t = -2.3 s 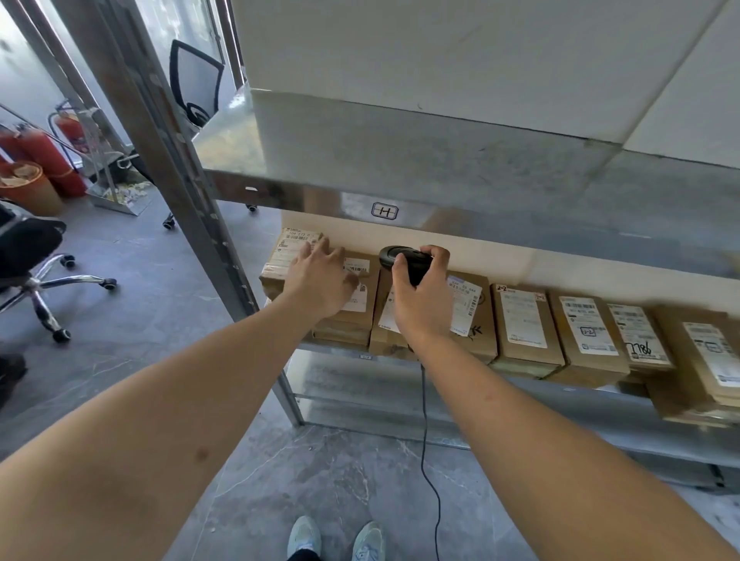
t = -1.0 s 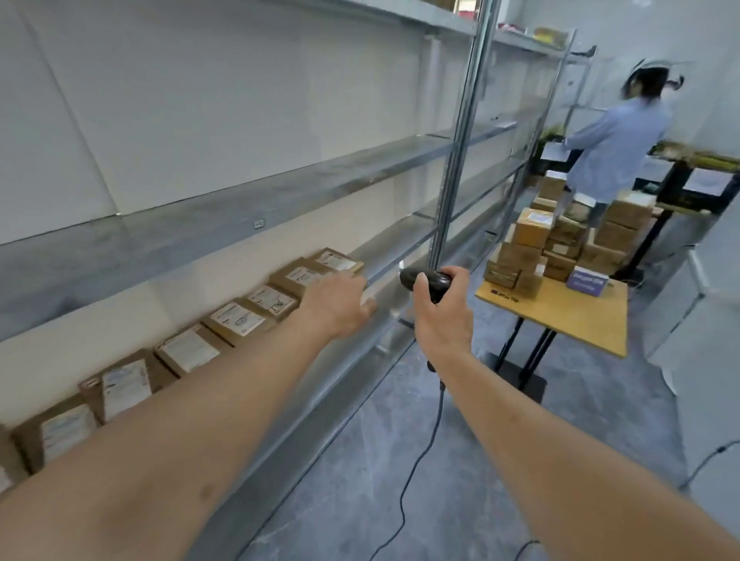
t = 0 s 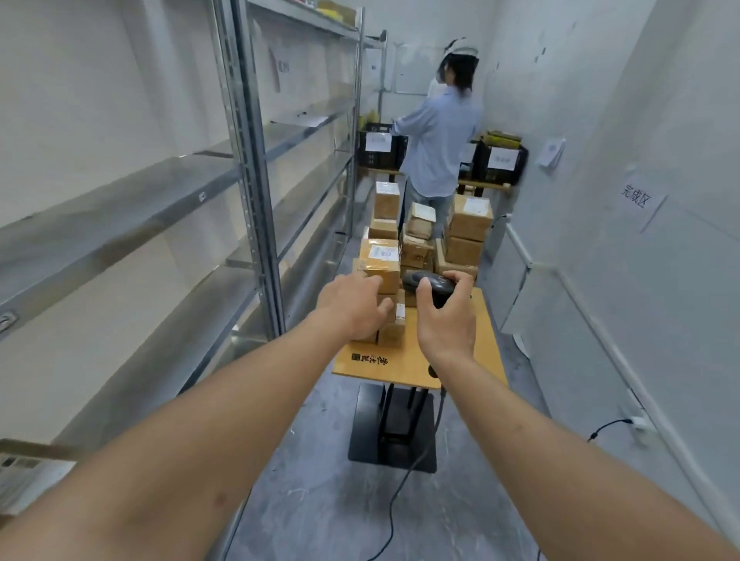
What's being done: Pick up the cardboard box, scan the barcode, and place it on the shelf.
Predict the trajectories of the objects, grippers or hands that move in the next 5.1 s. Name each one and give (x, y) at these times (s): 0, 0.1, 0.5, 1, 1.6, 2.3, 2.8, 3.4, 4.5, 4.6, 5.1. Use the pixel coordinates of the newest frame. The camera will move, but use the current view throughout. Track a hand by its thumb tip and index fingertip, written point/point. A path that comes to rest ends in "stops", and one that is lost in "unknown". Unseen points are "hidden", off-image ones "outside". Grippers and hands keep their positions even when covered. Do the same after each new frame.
black corded barcode scanner: (430, 285) (429, 272) (431, 246) (418, 240) (402, 219) (384, 215) (346, 224) (272, 259) (157, 336) stops
small orange-topped cardboard box: (380, 261) (380, 261) (380, 261) (380, 259) (366, 246) (348, 240) (305, 245) (224, 303) (98, 424) (100, 424) (70, 451)
left hand: (391, 298)/(377, 287) (393, 286)/(381, 275) (397, 262)/(384, 254) (407, 264)/(377, 255) (382, 259)/(353, 225) (359, 259)/(336, 213) (333, 256)/(290, 236) (271, 288)/(219, 299) (170, 373)/(95, 393) (170, 376)/(108, 382) (147, 389)/(92, 393)
right hand: (429, 279)/(444, 278) (427, 265)/(443, 265) (430, 240)/(441, 241) (418, 234)/(423, 236) (402, 214)/(406, 213) (382, 212)/(386, 207) (344, 220)/(350, 216) (270, 256)/(274, 252) (153, 333)/(158, 327) stops

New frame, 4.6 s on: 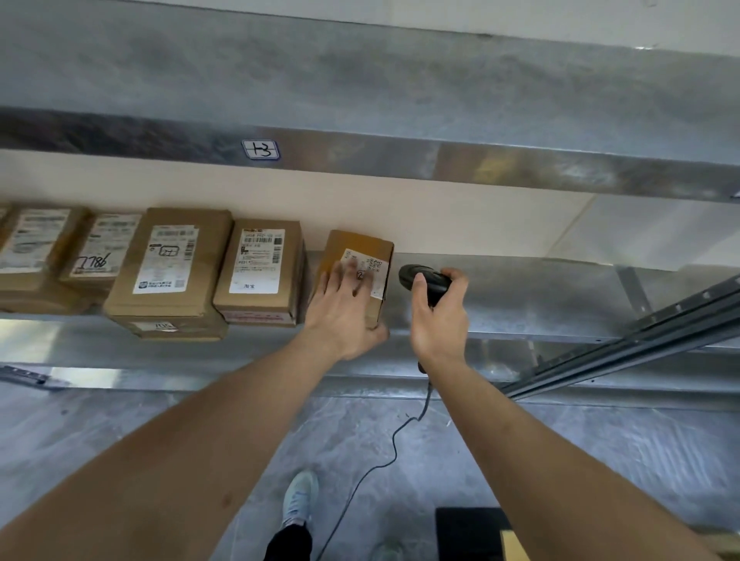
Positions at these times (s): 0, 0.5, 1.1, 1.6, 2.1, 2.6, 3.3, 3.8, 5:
black corded barcode scanner: (425, 281) (426, 283) (468, 306) (556, 433) outside outside outside outside outside
small orange-topped cardboard box: (355, 272) (332, 265) (332, 272) stops
left hand: (390, 321)/(364, 264) (369, 306)/(351, 258) (395, 314)/(374, 285) (470, 397)/(460, 347) outside outside outside outside outside
right hand: (423, 275)/(440, 273) (423, 277)/(441, 275) (470, 300)/(485, 299) (564, 432)/(591, 428) outside outside outside outside outside

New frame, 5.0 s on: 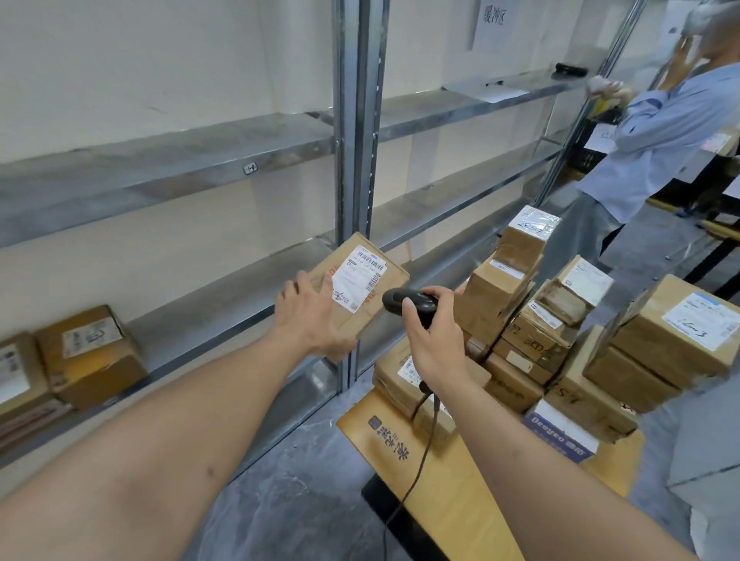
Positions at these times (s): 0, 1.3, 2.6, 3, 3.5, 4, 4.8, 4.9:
black corded barcode scanner: (410, 304) (217, 268) (206, 274) (199, 269) (198, 260) (211, 274) (488, 401) (507, 409)
wide brown cardboard box with white label: (356, 283) (187, 311) (166, 322) (167, 321) (165, 313) stops
left hand: (360, 343)/(324, 270) (213, 307)/(144, 313) (191, 316)/(152, 299) (184, 313)/(154, 301) (180, 290)/(163, 283) (200, 303)/(192, 293) (430, 406)/(422, 375) (446, 417)/(436, 390)
right hand: (409, 301)/(421, 293) (212, 264)/(228, 261) (200, 270)/(214, 266) (195, 266)/(209, 262) (192, 255)/(209, 250) (203, 267)/(228, 263) (487, 393)/(505, 394) (506, 402)/(524, 401)

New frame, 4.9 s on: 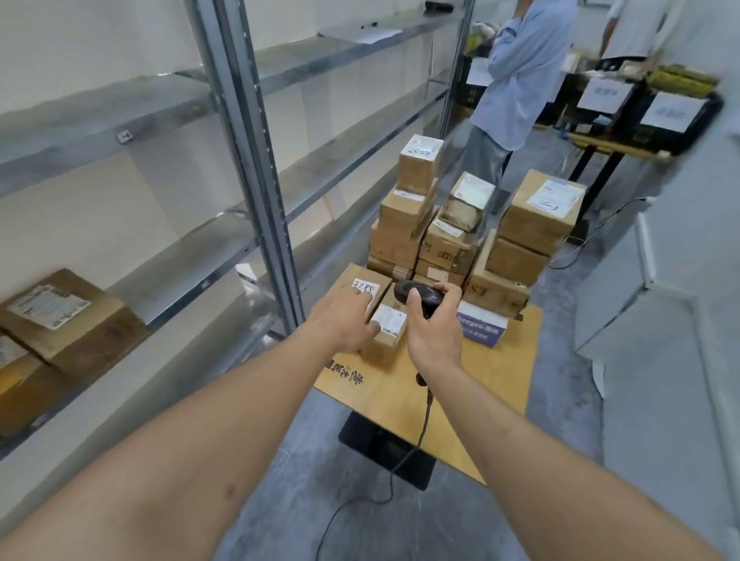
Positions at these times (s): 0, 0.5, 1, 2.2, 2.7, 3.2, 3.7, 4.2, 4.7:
black corded barcode scanner: (420, 296) (439, 315) (444, 329) (448, 314) (369, 282) (249, 268) (170, 235) (173, 220) (169, 229)
narrow brown cardboard box: (387, 324) (387, 324) (396, 308) (409, 312) (324, 285) (223, 282) (142, 259) (132, 258) (120, 277)
left hand: (377, 322)/(366, 305) (397, 334)/(393, 316) (396, 345)/(396, 315) (396, 316)/(404, 294) (309, 292)/(313, 270) (194, 294)/(204, 269) (149, 263)/(132, 245) (161, 250)/(129, 245) (164, 261)/(123, 267)
right hand: (417, 290)/(432, 287) (438, 310)/(449, 312) (443, 324)/(456, 326) (447, 312)/(459, 302) (368, 285)/(376, 267) (247, 272)/(256, 254) (163, 231)/(182, 224) (168, 217)/(181, 213) (164, 225)/(176, 222)

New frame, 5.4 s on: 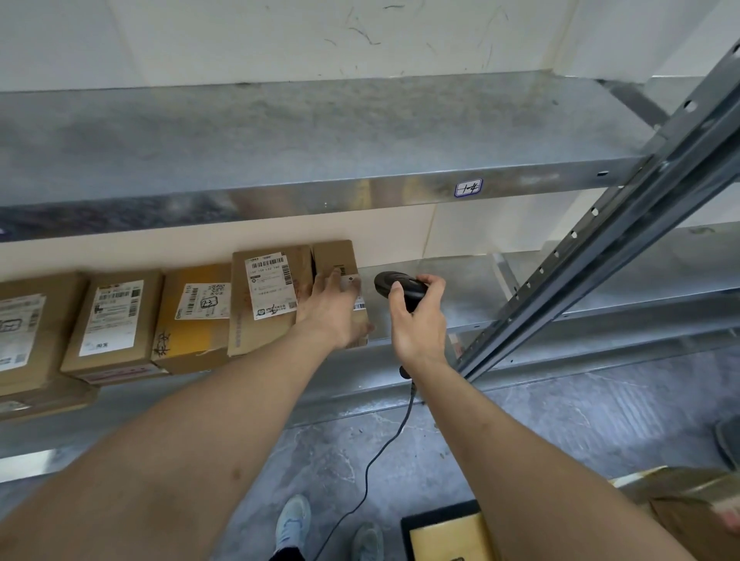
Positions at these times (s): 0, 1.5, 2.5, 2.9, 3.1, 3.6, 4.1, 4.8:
black corded barcode scanner: (401, 288) outside outside outside outside outside outside outside
narrow brown cardboard box: (340, 287) (343, 305) stops
left hand: (374, 325)/(356, 278) outside/(468, 540) outside/(556, 557) outside/(564, 533) outside/(558, 551) outside outside/(552, 528) outside
right hand: (400, 284)/(415, 280) outside outside outside outside outside outside outside

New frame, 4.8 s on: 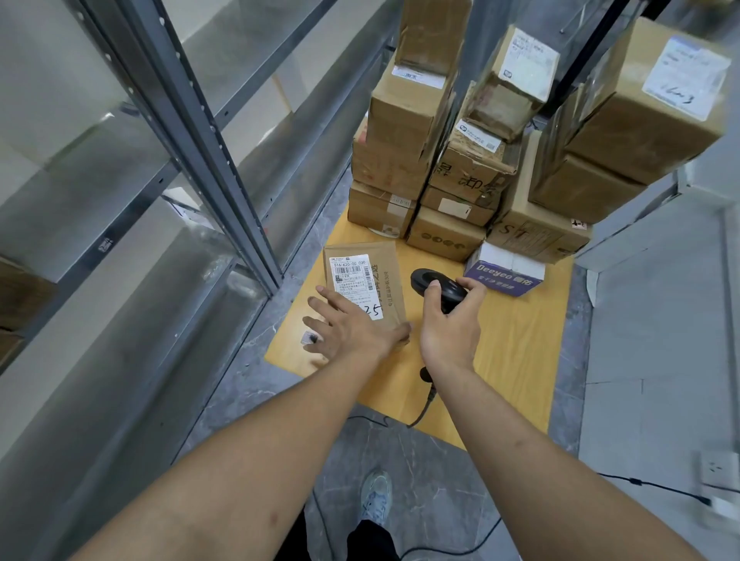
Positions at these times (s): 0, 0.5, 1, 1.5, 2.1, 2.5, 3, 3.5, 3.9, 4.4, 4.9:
black corded barcode scanner: (438, 288) (444, 290) (405, 290) (312, 291) (88, 284) (46, 252) (87, 147) (83, 121) (86, 113) (68, 115) (67, 134)
flat cardboard box marked 8825: (363, 287) (367, 291) (341, 276) (220, 268) (38, 264) (9, 241) (10, 170) (11, 180) (13, 177) (14, 176) outside
left hand: (416, 325)/(315, 289) (392, 345)/(312, 286) (333, 355)/(293, 238) (227, 365)/(135, 205) (75, 361)/outside (55, 341)/outside (109, 243)/outside (98, 171)/outside (100, 170)/outside (93, 192)/(54, 156) (56, 197)/(8, 174)
right hand: (439, 283)/(455, 283) (445, 286)/(461, 283) (402, 291)/(419, 268) (305, 298)/(325, 258) (69, 290)/(96, 251) (28, 257)/(56, 218) (68, 138)/(104, 121) (69, 112)/(97, 102) (76, 107)/(100, 99) (54, 107)/(84, 101) (57, 127)/(83, 121)

